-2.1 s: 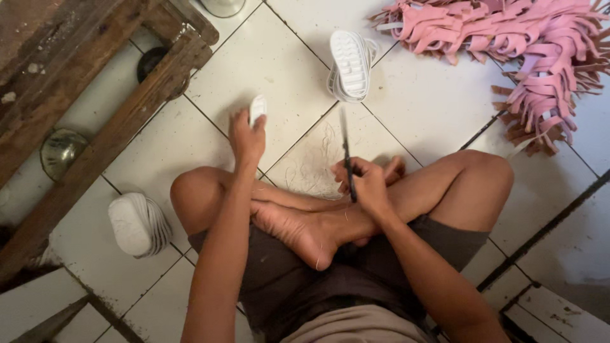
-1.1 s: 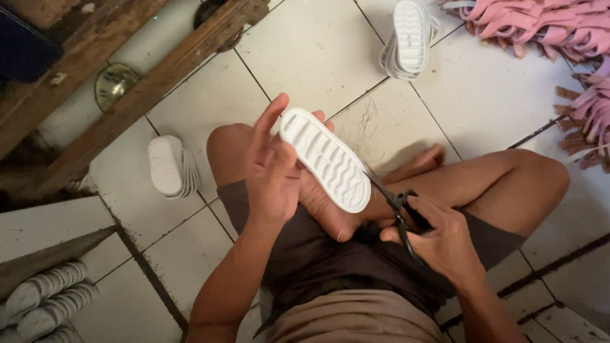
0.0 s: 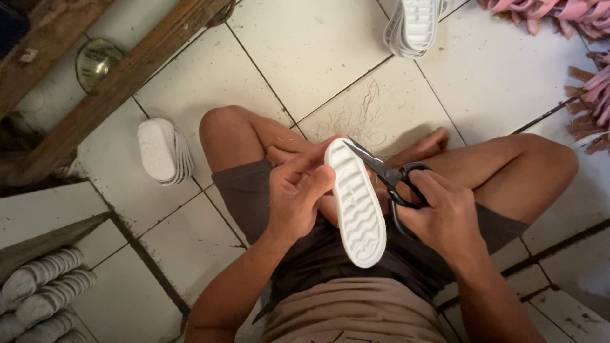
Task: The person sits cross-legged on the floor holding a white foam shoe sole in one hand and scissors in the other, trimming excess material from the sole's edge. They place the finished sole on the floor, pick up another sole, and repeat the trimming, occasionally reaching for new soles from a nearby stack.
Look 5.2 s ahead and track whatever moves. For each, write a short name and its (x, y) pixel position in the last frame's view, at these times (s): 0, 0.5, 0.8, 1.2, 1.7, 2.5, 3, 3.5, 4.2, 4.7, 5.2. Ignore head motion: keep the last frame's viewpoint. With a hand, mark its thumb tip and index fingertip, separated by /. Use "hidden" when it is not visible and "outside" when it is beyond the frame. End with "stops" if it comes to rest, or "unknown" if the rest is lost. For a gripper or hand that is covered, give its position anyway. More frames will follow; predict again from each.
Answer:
black-handled scissors: (392, 179) (404, 190) (407, 190) (408, 189) (417, 187) (412, 201) (412, 202) (405, 202) (425, 169) (407, 194) (400, 188)
white foam shoe sole: (356, 203) (345, 220) (334, 223) (331, 223) (302, 205) (293, 166) (312, 157) (347, 176) (365, 187) (364, 182) (363, 201)
left hand: (326, 169)/(338, 138) (324, 164)/(358, 172) (325, 157)/(360, 177) (331, 151)/(362, 179) (357, 155)/(380, 205) (342, 193)/(315, 136) (346, 205)/(329, 139) (365, 232)/(368, 182) (339, 195)/(355, 128) (338, 177)/(342, 124) (340, 185)/(346, 145)
right hand: (397, 197)/(411, 177) (407, 205)/(420, 189) (405, 205)/(425, 190) (402, 205)/(432, 197) (398, 210)/(413, 192) (395, 230)/(422, 198) (397, 226)/(429, 203) (398, 218)/(422, 198) (405, 202)/(400, 209) (409, 217)/(431, 192) (403, 208)/(422, 187)

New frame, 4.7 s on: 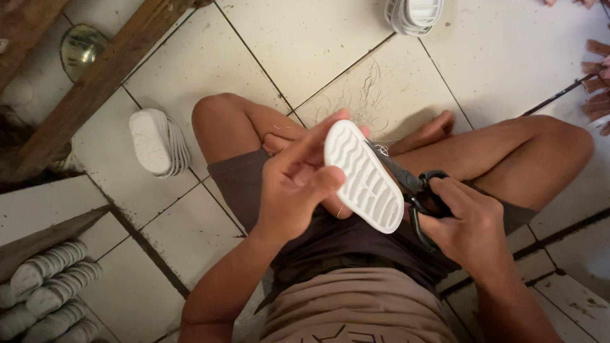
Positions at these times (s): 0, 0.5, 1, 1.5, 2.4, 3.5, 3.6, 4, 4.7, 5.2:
black-handled scissors: (410, 185) (402, 179) (410, 182) (418, 185) (424, 150) (408, 187) (407, 185) (413, 188) (443, 162) (408, 184)
white foam shoe sole: (363, 177) (362, 195) (347, 216) (335, 221) (331, 193) (307, 188) (307, 188) (310, 176) (312, 161) (309, 167)
left hand: (336, 173)/(340, 115) (338, 180)/(345, 136) (331, 177)/(359, 150) (339, 167)/(359, 190) (366, 197)/(379, 170) (357, 208)/(316, 128) (356, 208)/(319, 130) (355, 210)/(334, 145) (317, 166)/(337, 139) (306, 159)/(336, 145)
right hand: (411, 208)/(435, 183) (406, 199)/(425, 178) (411, 199)/(434, 179) (409, 203)/(443, 185) (392, 184)/(387, 188) (389, 207)/(425, 194) (392, 207)/(427, 193) (398, 205)/(436, 193) (411, 183)/(420, 161) (388, 206)/(391, 191)

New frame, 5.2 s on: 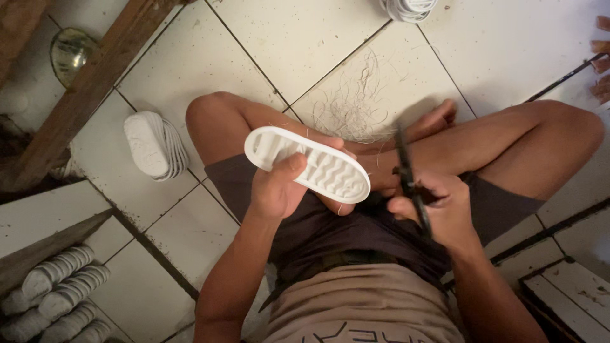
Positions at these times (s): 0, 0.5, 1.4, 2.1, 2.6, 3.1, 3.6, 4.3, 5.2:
black-handled scissors: (409, 179) (432, 141) (458, 54) (466, 50) stops
white foam shoe sole: (308, 165) (305, 171) outside outside hidden hidden hidden hidden hidden
stack of white ridged soles: (409, 10) (409, 10) (409, 10) outside outside outside outside outside (327, 63)
left hand: (302, 159)/(333, 143) (302, 168)/(325, 153) (327, 119)/(338, 112) outside outside outside (402, 1)/outside (382, 21)/outside (354, 90)/(300, 50)
right hand: (389, 202)/(392, 186) (398, 160)/(399, 162) (440, 63)/(450, 79) outside (356, 21)/outside (338, 6)/outside (339, 2)/outside (351, 12)/outside (335, 87)/outside

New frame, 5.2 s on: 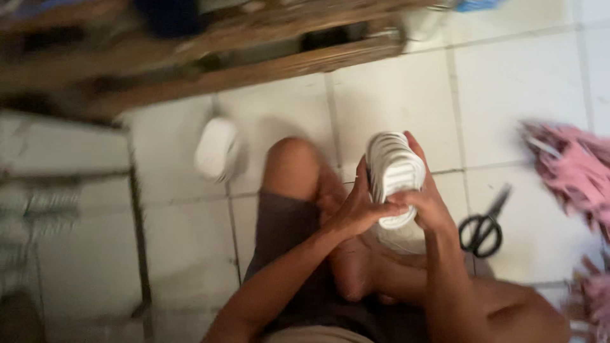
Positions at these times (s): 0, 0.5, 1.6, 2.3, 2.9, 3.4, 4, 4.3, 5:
black-handled scissors: (486, 227) hidden (499, 205) (465, 210) (468, 215) (459, 210) (465, 213) (461, 223) (400, 286)
stack of white ridged soles: (395, 177) (243, 209) (8, 263) hidden hidden hidden hidden hidden hidden
stack of smooth white soles: (217, 149) (217, 149) (217, 149) (243, 128) (379, 127) (380, 139) (382, 189) stops
white foam shoe sole: hidden hidden hidden hidden hidden hidden (371, 171) (370, 170) (364, 218)
left hand: (405, 209)/(373, 151) (237, 222)/(248, 203) (95, 212)/(75, 200) (261, 131)/(225, 105) (368, 141)/(379, 95) (365, 144)/(371, 98) (367, 188)/(382, 158) (383, 183)/(391, 161) (337, 191)/(356, 164)
right hand: (392, 198)/(409, 130) (327, 175)/(323, 147) (445, 199)/(460, 196) (444, 219)/(478, 205) (450, 212)/(455, 215) (445, 210)/(451, 207) (451, 211)/(456, 210) (447, 216)/(443, 229) (387, 299)/(395, 292)

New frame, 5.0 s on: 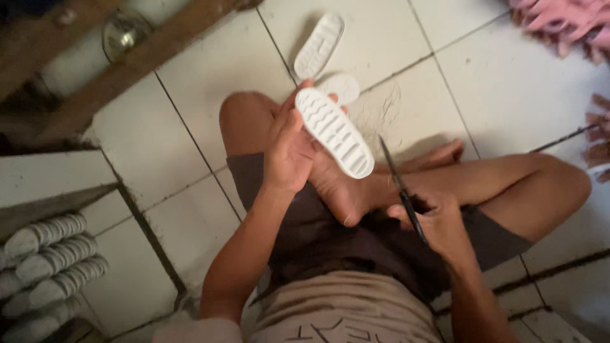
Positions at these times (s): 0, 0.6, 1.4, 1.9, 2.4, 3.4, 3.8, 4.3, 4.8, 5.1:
black-handled scissors: (403, 193) (398, 192) (394, 189) (396, 182) (410, 183) (426, 177) (422, 167) (412, 196) (411, 201) (397, 192)
white foam shoe sole: (334, 132) (353, 152) (355, 161) (358, 179) (345, 193) (331, 197) (347, 174) (318, 158) (350, 165) (361, 182)
left hand: (293, 113)/(308, 82) (322, 136)/(330, 99) (334, 155)/(340, 117) (337, 161)/(348, 135) (340, 161)/(367, 173) (367, 154)/(389, 201) (373, 211)/(365, 149) (358, 202)/(337, 127) (366, 218)/(371, 163) (364, 237)/(378, 190)
right hand: (388, 207)/(397, 199) (386, 212)/(407, 195) (392, 205)/(412, 193) (395, 197)/(415, 186) (407, 198)/(431, 193) (401, 193)/(404, 194) (400, 180)/(397, 187) (408, 215)/(431, 201) (407, 218)/(428, 199) (396, 206)/(411, 190)

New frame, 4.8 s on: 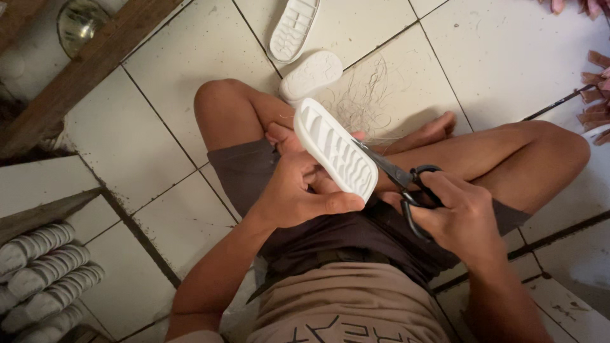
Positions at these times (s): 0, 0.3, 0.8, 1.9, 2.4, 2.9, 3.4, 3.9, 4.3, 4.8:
black-handled scissors: (404, 182) (389, 174) (421, 156) (395, 173) (411, 170) (412, 158) (402, 181) (398, 184) (410, 158) (431, 73)
white foam shoe sole: (335, 151) (349, 167) (362, 162) (358, 189) (300, 190) (317, 156) (309, 171) (337, 157) (338, 141) (412, 21)
left hand: (356, 206)/(357, 146) (356, 225)/(367, 174) (337, 171)/(337, 102) (330, 158)/(340, 125) (360, 147)/(373, 191) (358, 181)/(350, 126) (359, 190)/(348, 131) (362, 209)/(359, 143) (355, 161)/(359, 144) (332, 103)/(328, 84)
right hand: (400, 200)/(421, 179) (388, 188)/(403, 171) (395, 181)/(385, 191) (402, 191)/(416, 173) (394, 187)/(404, 179) (394, 180)/(398, 191) (385, 207)/(412, 187) (392, 201)/(413, 178) (389, 177)/(387, 180) (412, 77)/(405, 87)

